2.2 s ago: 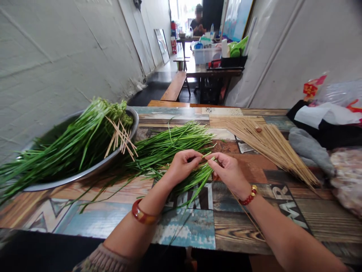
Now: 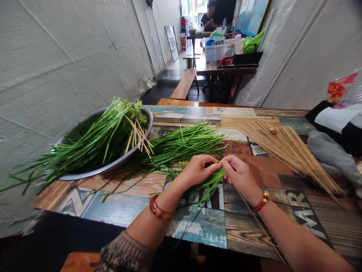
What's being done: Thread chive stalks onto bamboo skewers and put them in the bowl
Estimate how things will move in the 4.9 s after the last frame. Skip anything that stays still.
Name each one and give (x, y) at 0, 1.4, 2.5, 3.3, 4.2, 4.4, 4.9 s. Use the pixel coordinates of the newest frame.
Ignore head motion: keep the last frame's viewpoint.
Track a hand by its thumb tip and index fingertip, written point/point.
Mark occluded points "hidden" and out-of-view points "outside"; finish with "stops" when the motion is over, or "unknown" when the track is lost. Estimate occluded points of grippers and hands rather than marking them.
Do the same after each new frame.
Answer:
green chive stalk: hidden (197, 154) (199, 164) (199, 164) (199, 165) (198, 166) (200, 168)
left hand: (219, 165)/(220, 168) (216, 152)/(215, 152) (217, 160)/(218, 162) (218, 160)/(218, 162) (218, 161)/(218, 165) (218, 161)/(217, 166) (219, 164)/(218, 170)
right hand: (221, 161)/(221, 165) (222, 160)/(218, 161) (222, 161)/(218, 162) (222, 162)/(217, 162) (221, 163)/(221, 156) stops

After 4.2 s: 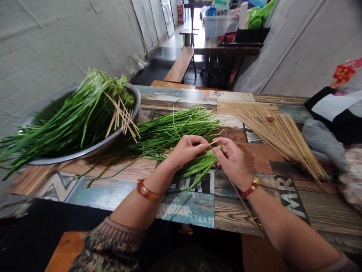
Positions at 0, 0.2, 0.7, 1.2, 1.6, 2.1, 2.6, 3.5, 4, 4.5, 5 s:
green chive stalk: hidden hidden hidden hidden hidden hidden (189, 137) (188, 146) (190, 148) stops
left hand: (210, 147)/(209, 152) (210, 148)/(209, 153) (211, 151)/(209, 156) (212, 153)/(209, 157) (208, 148)/(209, 150) (209, 135)/(209, 136) (207, 134)/(207, 136) (208, 142)/(207, 147) (210, 144)/(209, 150) stops
right hand: (213, 149)/(213, 142) (213, 150)/(213, 142) (213, 150)/(212, 144) (214, 148)/(212, 144) (211, 148)/(211, 150) (213, 145)/(212, 151) (213, 146)/(211, 149) stops

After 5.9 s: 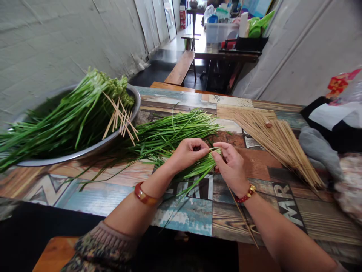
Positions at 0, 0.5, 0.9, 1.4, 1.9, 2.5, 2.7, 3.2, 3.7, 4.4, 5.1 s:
bamboo skewer threaded with chives: (208, 164) (207, 168) (213, 168) (214, 168) (214, 168) (214, 166) (215, 166) (212, 166) (209, 161) stops
green chive stalk: hidden hidden hidden hidden hidden (187, 134) (186, 135) (185, 139) (185, 151) (189, 154) (190, 155)
left hand: (210, 152)/(208, 155) (202, 141)/(203, 142) (207, 146)/(209, 148) (198, 142)/(199, 145) (199, 134)/(200, 136) (207, 131)/(208, 131) (208, 133)/(211, 129) (207, 137)/(206, 138) (208, 146)/(205, 149) (209, 149)/(208, 154) (209, 149)/(208, 155)
right hand: (214, 153)/(213, 146) (211, 154)/(211, 156) (223, 147)/(217, 159) (228, 146)/(218, 159) (227, 146)/(218, 159) (226, 145)/(218, 159) (225, 145)/(218, 159) (219, 147)/(212, 155) (214, 152)/(211, 150) stops

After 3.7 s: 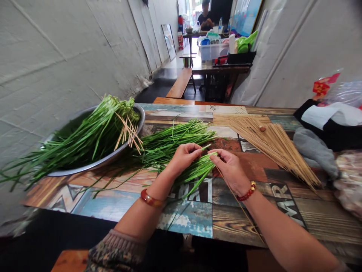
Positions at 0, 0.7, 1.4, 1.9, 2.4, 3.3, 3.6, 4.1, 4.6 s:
bamboo skewer threaded with chives: (206, 165) (206, 165) (206, 166) (205, 167) (204, 168) (199, 147) (206, 131) (202, 146) (205, 150)
green chive stalk: (184, 157) (188, 159) (189, 160) (189, 162) (189, 164) hidden hidden hidden hidden
left hand: (204, 151)/(203, 154) (205, 153)/(205, 158) (205, 154)/(205, 160) (205, 156)/(206, 161) (205, 158)/(204, 164) (202, 148)/(196, 151) (211, 129)/(203, 132) (203, 142)/(210, 147) (212, 143)/(221, 149)

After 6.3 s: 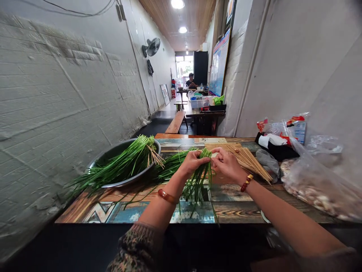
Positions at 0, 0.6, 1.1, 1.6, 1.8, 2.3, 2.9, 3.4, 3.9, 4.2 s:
bamboo skewer threaded with chives: (204, 161) (200, 149) (209, 177) (210, 190) (211, 190) (211, 189) (209, 182) (203, 173) stops
green chive stalk: hidden hidden hidden hidden hidden (194, 173) (191, 170) (188, 169) (191, 170) (191, 171)
left hand: (212, 159)/(210, 160) (203, 168)/(206, 163) (197, 190)/(195, 188) (200, 174)/(200, 175) (199, 174)/(199, 176) (206, 170)/(206, 170) (205, 167)/(204, 168) (202, 162)/(201, 166) stops
right hand: (212, 158)/(210, 154) (204, 142)/(203, 143) (213, 175)/(213, 175) (214, 184)/(217, 189) (215, 185)/(217, 190) (215, 186)/(216, 189) (214, 177)/(213, 179) (206, 166)/(203, 167) stops

